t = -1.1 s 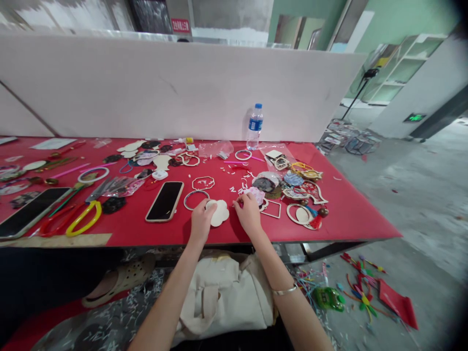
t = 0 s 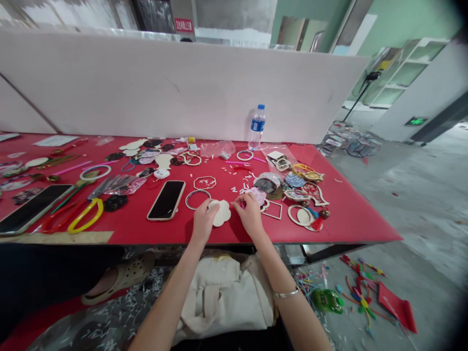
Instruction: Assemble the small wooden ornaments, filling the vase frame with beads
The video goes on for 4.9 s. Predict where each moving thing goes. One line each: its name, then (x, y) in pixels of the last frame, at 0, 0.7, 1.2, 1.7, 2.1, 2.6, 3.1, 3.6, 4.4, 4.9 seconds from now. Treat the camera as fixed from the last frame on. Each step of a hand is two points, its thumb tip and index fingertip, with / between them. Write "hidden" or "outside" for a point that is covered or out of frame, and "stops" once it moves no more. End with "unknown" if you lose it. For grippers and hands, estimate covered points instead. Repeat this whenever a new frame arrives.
left hand: (219, 205)/(219, 207) (218, 205)/(219, 207) (219, 204)/(219, 207) (219, 205)/(219, 205) (223, 205)/(224, 207) (225, 206)/(225, 208) (226, 208)/(226, 208) (224, 207)/(224, 207) (218, 199)/(219, 194) (223, 203)/(223, 202)
right hand: (234, 201)/(235, 203) (237, 197)/(242, 209) (236, 199)/(236, 199) (239, 199)/(238, 186) (236, 204)/(237, 185) (233, 206)/(232, 192) (233, 207)/(231, 198) (230, 207)/(227, 199) (230, 204)/(231, 200) (228, 207)/(227, 203)

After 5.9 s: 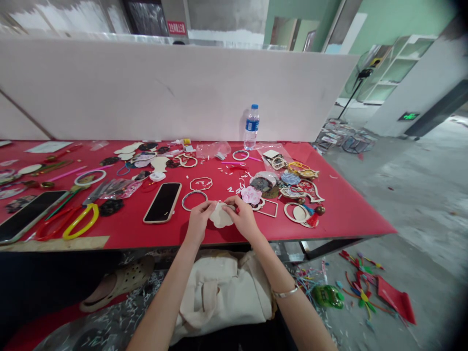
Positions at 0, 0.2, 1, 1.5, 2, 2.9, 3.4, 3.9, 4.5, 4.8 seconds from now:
left hand: (217, 203)/(220, 203) (218, 204)/(220, 205) (220, 207)/(220, 211) (224, 206)/(225, 206) (227, 213)/(228, 210) (224, 208)/(225, 208) stops
right hand: (224, 206)/(224, 204) (226, 205)/(226, 204) (226, 206)/(224, 206) (232, 200)/(233, 201) (229, 201)/(228, 206) (226, 204)/(227, 202) (226, 206)/(225, 203) stops

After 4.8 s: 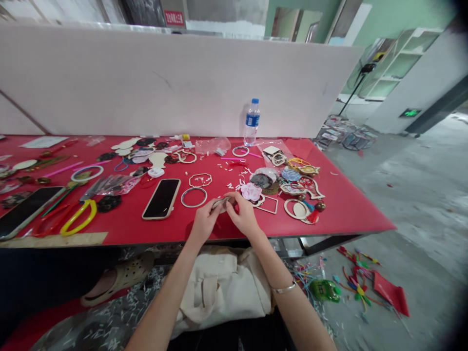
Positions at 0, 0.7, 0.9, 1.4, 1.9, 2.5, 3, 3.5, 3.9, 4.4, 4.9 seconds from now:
cream flower-shaped wooden ornament: (222, 205) (222, 205) (222, 205) (222, 205) (223, 206) (223, 208) (223, 207) (223, 206) (222, 210) (220, 216) (220, 214)

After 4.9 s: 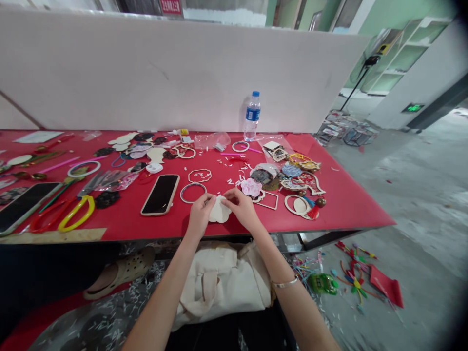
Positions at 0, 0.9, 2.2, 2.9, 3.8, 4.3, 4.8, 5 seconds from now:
cream flower-shaped wooden ornament: (219, 210) (227, 213) (227, 210) (228, 212) (225, 213) (225, 208) (226, 210) (226, 214)
left hand: (217, 197)/(217, 202) (221, 203)/(222, 206) (223, 202)/(224, 204) (227, 206)/(226, 207) (222, 202)/(218, 211) (219, 198)/(222, 206) (227, 211)/(227, 208) (225, 209)/(223, 212)

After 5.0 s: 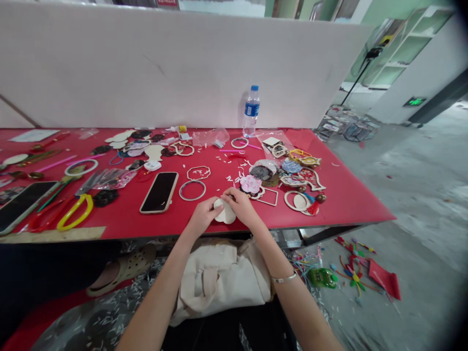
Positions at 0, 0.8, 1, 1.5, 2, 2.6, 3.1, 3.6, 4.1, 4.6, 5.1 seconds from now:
cream flower-shaped wooden ornament: (225, 211) (222, 199) stops
left hand: (225, 206)/(222, 209) (221, 199)/(222, 193) (223, 201)/(224, 193) stops
right hand: (222, 196)/(223, 199) (227, 194)/(224, 187) (228, 196)/(221, 190) (229, 194)/(222, 192) (229, 193)/(223, 192) (230, 194)/(223, 192) (229, 195)/(223, 192) (229, 195)/(222, 191) (229, 194)/(222, 191) (229, 194)/(222, 191) (232, 197)/(224, 193)

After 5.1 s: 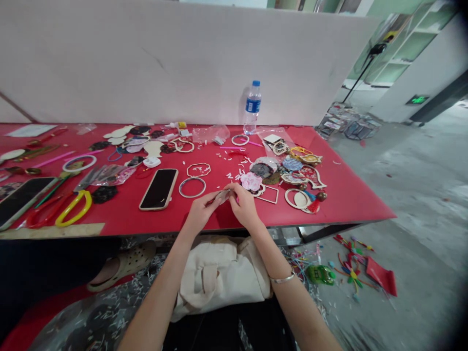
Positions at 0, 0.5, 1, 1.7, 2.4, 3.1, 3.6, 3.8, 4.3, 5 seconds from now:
left hand: (224, 198)/(227, 191) (223, 199)/(224, 192) (221, 199)/(222, 190) (217, 198)/(218, 190) (218, 198)/(218, 191) (216, 197)/(216, 190) (217, 197)/(216, 191) (217, 196)/(216, 191) (216, 197)/(215, 190) (219, 198)/(219, 192)

